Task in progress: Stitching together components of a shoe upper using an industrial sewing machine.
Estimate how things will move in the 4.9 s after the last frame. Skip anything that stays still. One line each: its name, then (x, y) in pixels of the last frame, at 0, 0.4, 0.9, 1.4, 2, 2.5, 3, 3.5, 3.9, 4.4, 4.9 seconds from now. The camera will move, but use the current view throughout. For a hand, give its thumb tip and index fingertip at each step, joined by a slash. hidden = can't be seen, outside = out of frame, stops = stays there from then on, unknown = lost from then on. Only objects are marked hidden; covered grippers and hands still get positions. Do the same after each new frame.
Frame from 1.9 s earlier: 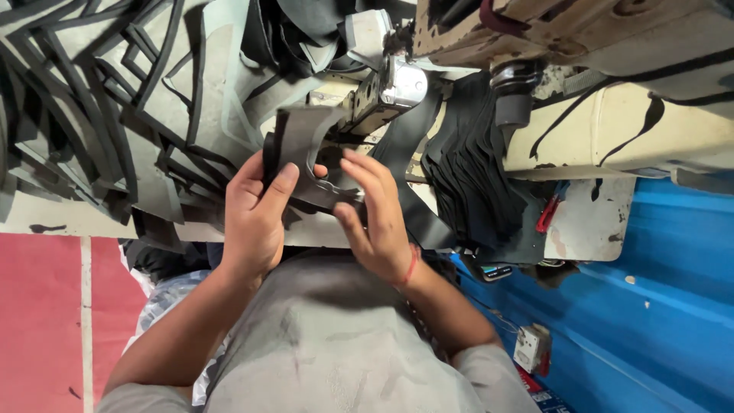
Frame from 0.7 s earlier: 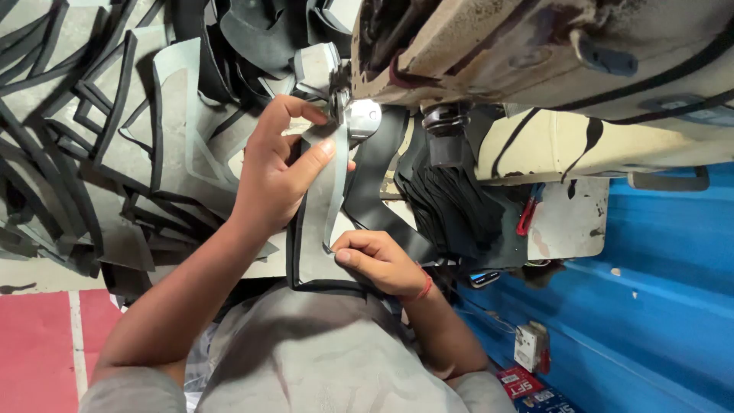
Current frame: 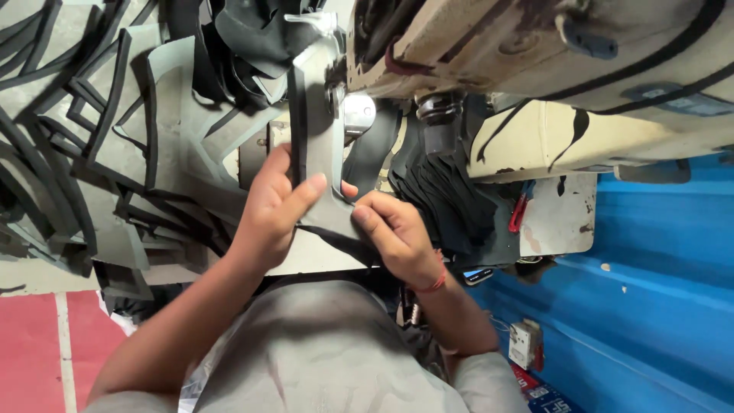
grey L-shaped shoe panel: (319, 161) (321, 104) (322, 116) (324, 80) (313, 35) (284, 75) stops
grey L-shaped shoe panel: (178, 143) (178, 143) (178, 143) (178, 143) (178, 143) (178, 143) (210, 180) (260, 173) (263, 171) (293, 227) (320, 218)
black lining piece: (369, 166) (369, 166) hidden hidden (359, 191) (340, 303) (336, 319) (242, 179) (240, 194) (275, 250) (297, 252)
left hand: (321, 177)/(323, 146) (331, 160)/(327, 143) (311, 132)/(299, 136) (302, 130)/(305, 126) (298, 58)/(300, 71) (337, 300)/(347, 296) (334, 346)/(314, 325) (257, 188)/(282, 183) (268, 207)/(287, 192) (266, 144)/(282, 144) (320, 139)/(311, 122)
right hand: (361, 211)/(359, 225) (368, 149)/(376, 158) (337, 142)/(332, 144) (342, 140)/(339, 155) (364, 193)/(370, 189) (285, 218)/(281, 198) (278, 245)/(257, 204) (333, 251)/(316, 229) (314, 240)/(316, 190) (329, 256)/(330, 258) (331, 261)/(332, 268)

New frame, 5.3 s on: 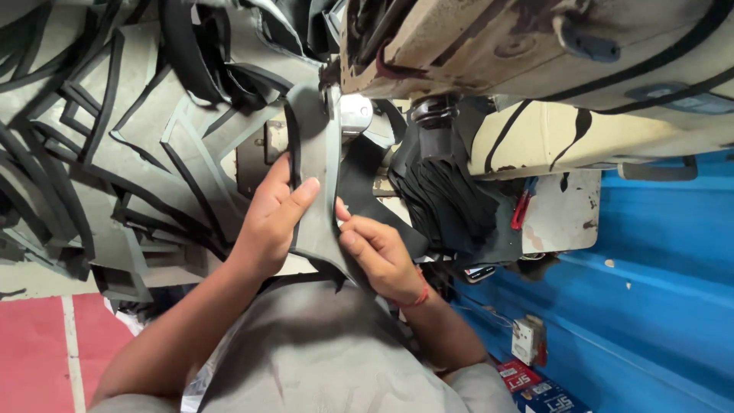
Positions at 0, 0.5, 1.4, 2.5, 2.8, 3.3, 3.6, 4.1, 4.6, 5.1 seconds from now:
grey L-shaped shoe panel: (318, 189) (324, 137) (321, 110) (275, 70) stops
black lining piece: (361, 184) (361, 184) hidden (351, 180) (349, 183) (354, 194) (336, 251) (332, 248) (340, 229) (338, 320)
left hand: (311, 183)/(324, 150) (323, 171)/(319, 158) (300, 170)/(298, 164) (314, 185)/(309, 173) (304, 224)/(302, 206) (327, 261)/(330, 221) (333, 281)/(326, 271) (314, 235)/(333, 244) (339, 224)/(339, 228) (343, 357)/(337, 336)
right hand: (344, 238)/(341, 249) (368, 169)/(368, 175) (343, 145)/(336, 151) (349, 213)/(350, 192) (358, 219)/(355, 202) (350, 230)/(355, 225) (310, 219)/(314, 214) (345, 247)/(327, 225) (350, 236)/(346, 221) (294, 252)/(285, 231)

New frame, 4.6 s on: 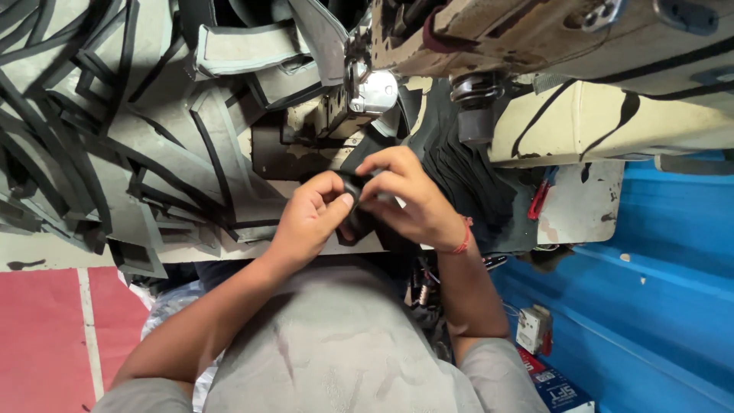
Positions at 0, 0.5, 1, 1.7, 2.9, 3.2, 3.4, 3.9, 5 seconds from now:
grey L-shaped shoe panel: (235, 184) (235, 184) (321, 151) (294, 156) (333, 201) (337, 166) (344, 137) (354, 79) (353, 23)
black lining piece: (356, 206) (350, 298) (335, 252) (267, 179) (304, 238) (344, 256) (352, 228) hidden hidden
left hand: (353, 202)/(353, 206) (354, 334)/(348, 313) (326, 236)/(338, 231) (288, 191)/(305, 175) (334, 131)/(335, 98) (329, 152)/(337, 119) (330, 149)/(339, 117) (342, 121)/(327, 114) (319, 84)/(320, 83)
right hand: (365, 214)/(362, 198) (306, 229)/(299, 207) (353, 201)/(351, 186) (325, 231)/(324, 203) (340, 246)/(339, 253) (354, 227)/(352, 241) (370, 197)/(368, 212) (385, 128)/(390, 134) (362, 118)/(344, 117)

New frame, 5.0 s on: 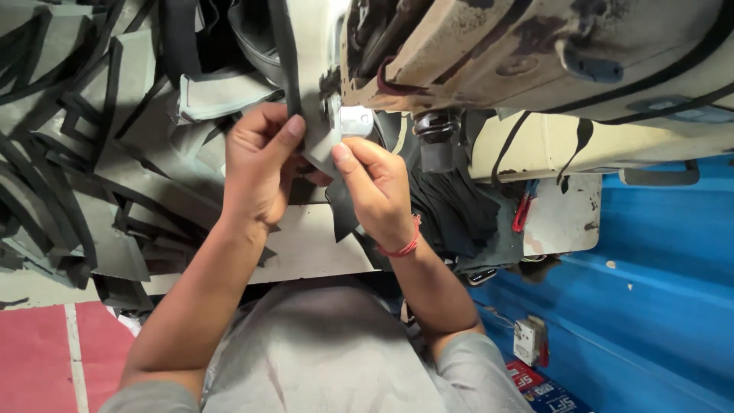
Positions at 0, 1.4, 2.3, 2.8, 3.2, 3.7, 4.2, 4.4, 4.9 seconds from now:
grey L-shaped shoe panel: (314, 80) (262, 114) (262, 114) (262, 114) (262, 114) (262, 114) (262, 114) (262, 114) hidden
grey L-shaped shoe panel: hidden (173, 153) (275, 191) (274, 220) (311, 240) (313, 221) (321, 171) (322, 142) (315, 146)
black lining piece: (342, 212) (339, 335) (238, 234) (236, 216) (316, 309) (327, 298) (348, 246) hidden hidden
left hand: (295, 121)/(296, 120) (343, 352)/(340, 339) (251, 214)/(286, 207) (261, 216)/(269, 180) (314, 183)/(317, 159) (311, 145)/(303, 115) (315, 208)/(318, 185) (316, 184)/(307, 173) (304, 92)/(301, 86)
right hand: (338, 151)/(322, 151) (173, 236)/(152, 182) (314, 259)/(309, 235) (314, 258)/(314, 259) (333, 272)/(329, 279) (335, 268)/(334, 275) (360, 208)/(356, 216) (360, 183)/(359, 194) (330, 157)/(325, 160)

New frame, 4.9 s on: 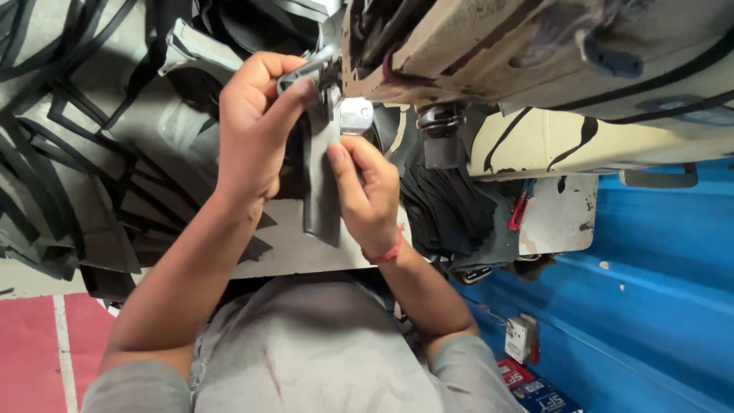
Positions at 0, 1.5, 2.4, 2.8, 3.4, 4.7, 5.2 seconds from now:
grey L-shaped shoe panel: (321, 138) (270, 109) stops
grey L-shaped shoe panel: hidden hidden (267, 165) (269, 193) (251, 240) (319, 185) (324, 123)
black lining piece: hidden (345, 196) (305, 282) (240, 181) (247, 269) (336, 259) hidden
left hand: (309, 81)/(306, 75) (296, 135)/(302, 146) (307, 260)/(323, 257) (246, 190)/(289, 192) (240, 191)/(243, 162) (312, 176)/(317, 145) (322, 152)/(306, 140)
right hand: (334, 150)/(328, 152) (348, 190)/(349, 185) (329, 222)/(324, 207) (327, 251)/(316, 225) (307, 267)/(314, 270) (358, 229)/(355, 239) (366, 159)/(364, 167)

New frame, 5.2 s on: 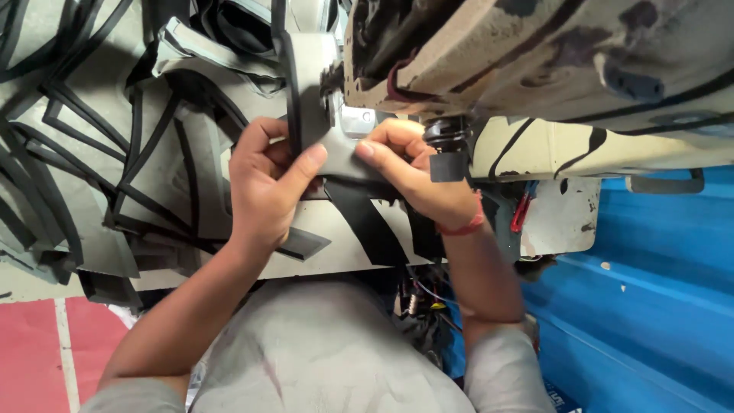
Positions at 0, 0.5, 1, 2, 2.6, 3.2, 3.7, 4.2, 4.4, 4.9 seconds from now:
grey L-shaped shoe panel: (319, 120) (315, 126) (310, 95) (278, 110) stops
grey L-shaped shoe panel: (212, 195) (212, 195) (212, 195) (212, 195) (206, 212) (256, 213) (261, 199) (293, 247) (308, 246) (306, 220)
black lining piece: (367, 224) hidden hidden (351, 200) (343, 333) (243, 180) (247, 196) (277, 269) (288, 273) (282, 241)
left hand: (318, 151)/(302, 138) (300, 139)/(288, 145) (292, 135)/(297, 129) (299, 183)/(299, 175) (341, 350)/(336, 332) (265, 203)/(289, 197) (264, 223)/(268, 186) (286, 167)/(297, 161) (317, 168)/(309, 136) (309, 150)/(303, 114)
right hand: (362, 157)/(360, 165) (339, 159)/(335, 143) (333, 148)/(327, 157) (350, 199)/(355, 194) (256, 263)/(232, 229) (318, 263)/(297, 244) (311, 232)/(304, 203) (330, 267)/(328, 273) (331, 274)/(330, 282) (337, 255)/(332, 260)

